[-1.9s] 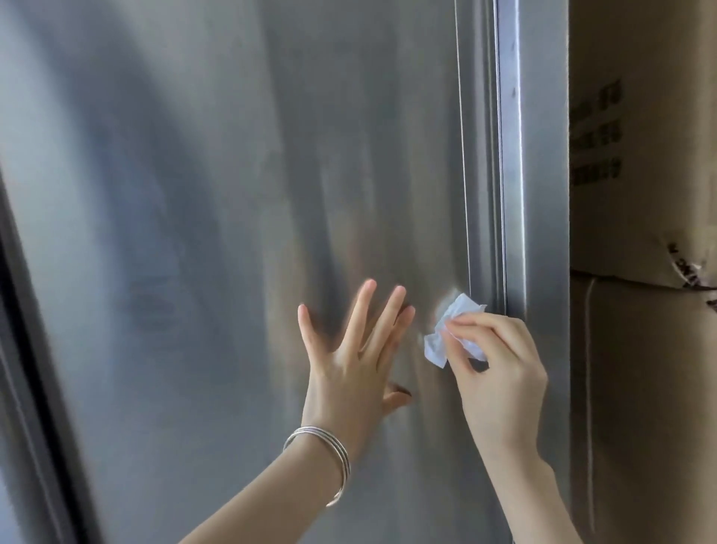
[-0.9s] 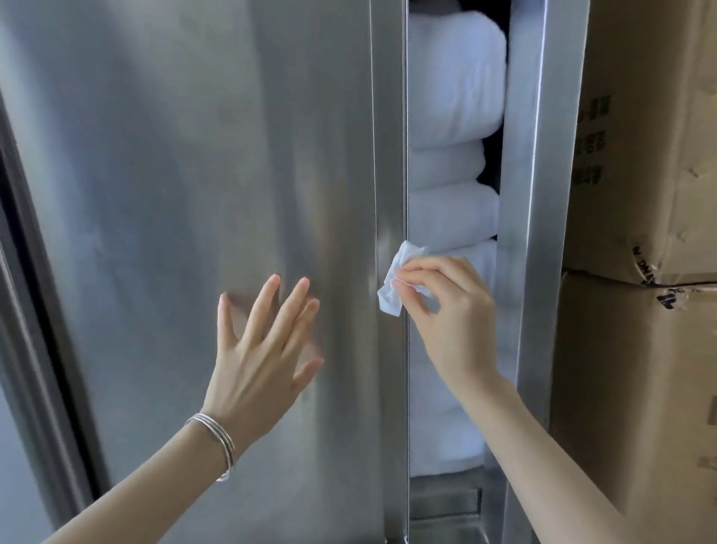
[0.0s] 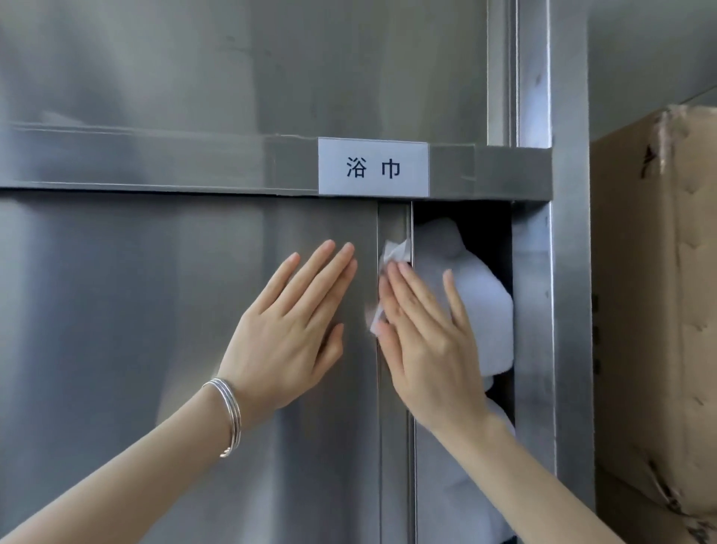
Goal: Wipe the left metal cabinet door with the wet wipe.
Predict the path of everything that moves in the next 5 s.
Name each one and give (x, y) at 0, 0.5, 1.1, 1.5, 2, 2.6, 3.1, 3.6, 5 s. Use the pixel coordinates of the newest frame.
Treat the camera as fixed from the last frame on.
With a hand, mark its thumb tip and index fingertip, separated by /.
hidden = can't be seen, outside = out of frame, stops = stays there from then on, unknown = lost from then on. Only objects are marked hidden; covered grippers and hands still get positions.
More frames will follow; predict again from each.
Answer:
white wet wipe: (389, 275) (394, 258) (391, 262) (391, 246) (389, 252) (390, 327) (392, 501) outside outside
large steel sliding cabinet door: (196, 460) (216, 451) (220, 444) (219, 445) (214, 444) (206, 448) (205, 468) (213, 488) (212, 527)
left hand: (334, 313)/(345, 253) (334, 312)/(344, 255) (333, 312)/(342, 255) (333, 311)/(342, 254) (330, 310)/(335, 248) (330, 311)/(325, 248) outside/(334, 526) outside outside
right hand: (381, 310)/(385, 279) (402, 285)/(389, 267) (402, 290)/(397, 252) (400, 282)/(392, 244) (363, 296)/(389, 244) (352, 385)/(384, 312) outside/(387, 474) outside outside

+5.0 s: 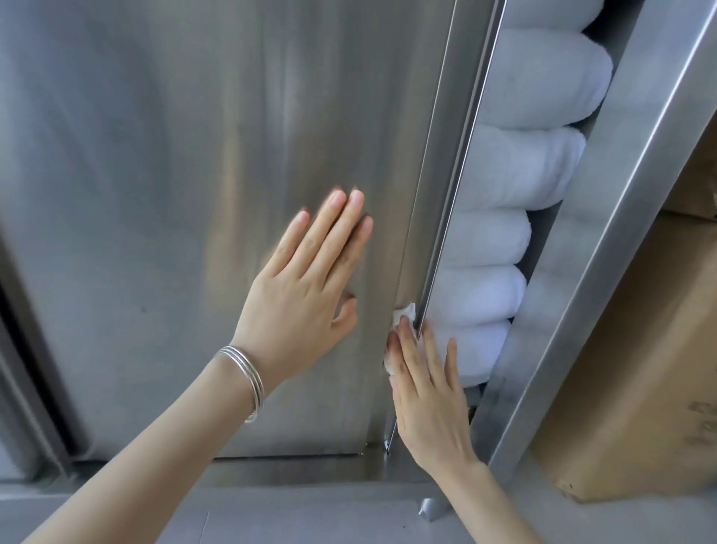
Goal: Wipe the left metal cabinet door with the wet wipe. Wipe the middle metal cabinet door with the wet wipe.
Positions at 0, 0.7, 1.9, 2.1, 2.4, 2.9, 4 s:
white wet wipe: (400, 334) (389, 395) (439, 498) (457, 492) (497, 496) (546, 474) hidden
large steel sliding cabinet door: (218, 123) (225, 192) (247, 203) (269, 208) (309, 214) (332, 204) hidden
left hand: (343, 286)/(362, 210) (295, 398)/(332, 340) (339, 404)/(356, 337) (368, 405)/(386, 339) (402, 397)/(430, 342) (424, 429)/(446, 395) unknown
right hand: (402, 371)/(397, 329) (402, 388)/(390, 386) (450, 508)/(444, 509) (471, 505)/(464, 502) (512, 505)/(503, 505) (582, 484)/(562, 492) unknown

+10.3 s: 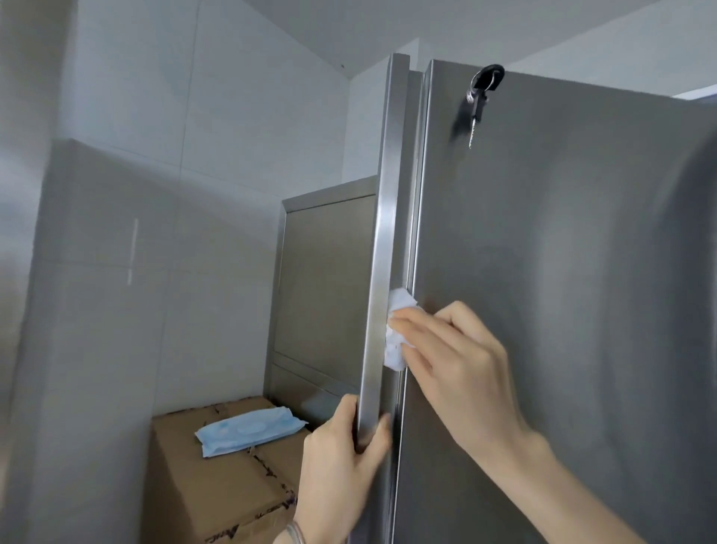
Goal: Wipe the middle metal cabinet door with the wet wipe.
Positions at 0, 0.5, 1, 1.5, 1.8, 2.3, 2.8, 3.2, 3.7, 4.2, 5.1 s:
white wet wipe: (398, 328) (379, 339) (386, 345) (373, 421) (369, 391) (361, 488) (375, 488) (377, 443) (377, 454) (370, 503) (460, 362)
hinged steel cabinet door with key: (571, 325) (556, 311) (574, 307) (570, 306) (556, 309) (535, 305) (536, 301) (547, 299) (542, 294) (524, 297) (525, 302)
left hand: (391, 418)/(372, 428) (383, 421)/(362, 437) (403, 448)/(376, 440) (393, 243)/(381, 266) (388, 250)/(371, 276) (383, 251)/(369, 277) (382, 250)/(369, 278) (383, 252)/(370, 279) (384, 250)/(377, 261) (382, 252)/(371, 272) (399, 309)/(394, 285)
right hand: (426, 321)/(404, 318) (395, 335)/(384, 329) (394, 341)/(395, 328) (385, 422)/(381, 403) (379, 398)/(381, 392) (375, 486)/(369, 475) (384, 475)/(380, 478) (395, 448)/(385, 431) (394, 464)/(380, 439) (384, 489)/(372, 496) (466, 370)/(459, 357)

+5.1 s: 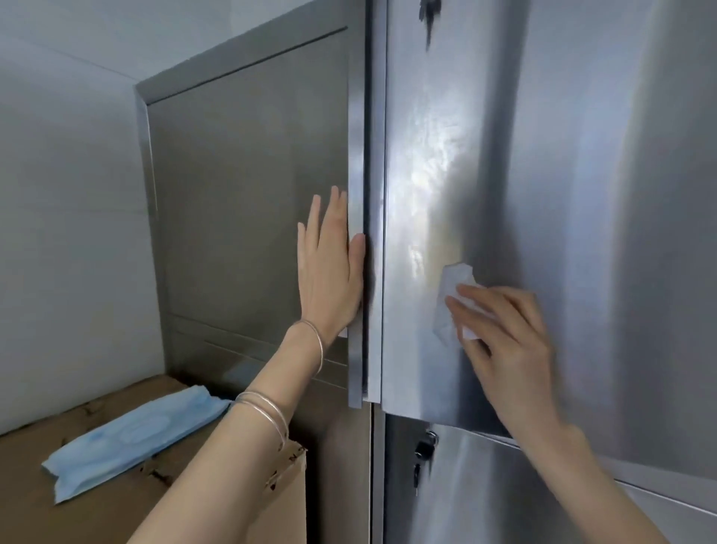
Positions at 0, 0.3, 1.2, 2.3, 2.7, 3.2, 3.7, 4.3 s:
white wet wipe: (458, 301) (459, 295) (468, 470) outside outside outside outside outside
hinged steel cabinet door with key: (555, 196) (536, 198) (687, 344) stops
hinged steel cabinet door with key: (515, 505) (515, 505) (515, 505) outside (516, 543) (522, 536) outside (534, 542)
left hand: (353, 229)/(340, 191) (374, 258)/(371, 221) (392, 469)/(359, 400) outside outside outside outside outside
right hand: (467, 312)/(457, 293) (470, 310)/(461, 293) (471, 478)/(470, 461) outside outside outside outside outside

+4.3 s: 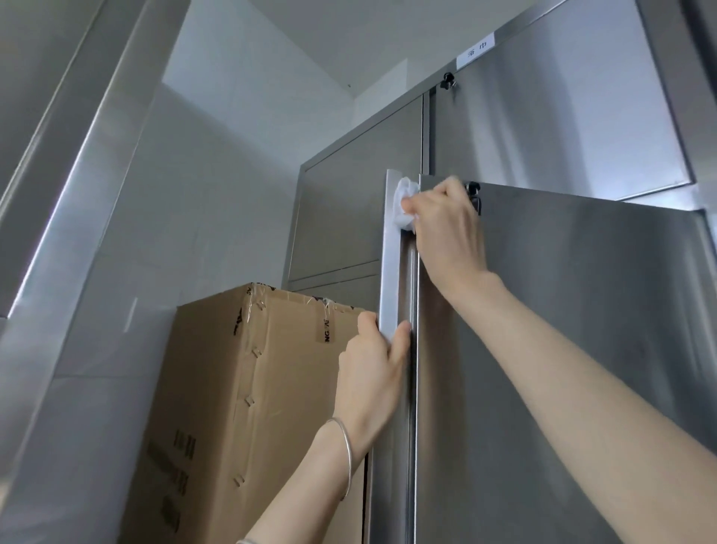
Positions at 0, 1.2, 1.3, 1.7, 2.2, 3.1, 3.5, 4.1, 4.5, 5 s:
white wet wipe: (404, 204) (411, 191) (409, 220) (406, 269) (369, 281) (380, 304) (378, 313) (374, 320) (375, 332) (378, 339)
hinged steel cabinet door with key: (571, 398) (568, 399) (573, 399) (573, 407) (580, 418) (565, 405) (555, 405) (557, 406) (556, 406) (543, 388)
left hand: (403, 317)/(386, 338) (401, 325)/(392, 329) (400, 325)/(390, 327) (401, 329)/(387, 328) (403, 412)/(377, 435) (397, 414)/(375, 436) (392, 408)/(373, 431) (404, 437)/(383, 419) (414, 519)/(380, 495) outside/(371, 543)
right hand: (428, 215)/(416, 216) (412, 197)/(404, 195) (416, 234)/(407, 233) (410, 273)/(399, 267) (407, 311)/(391, 310) (428, 346)/(395, 302) (399, 314)/(380, 311) (377, 371)/(382, 321) (388, 361)/(377, 327) (397, 359)/(381, 332)

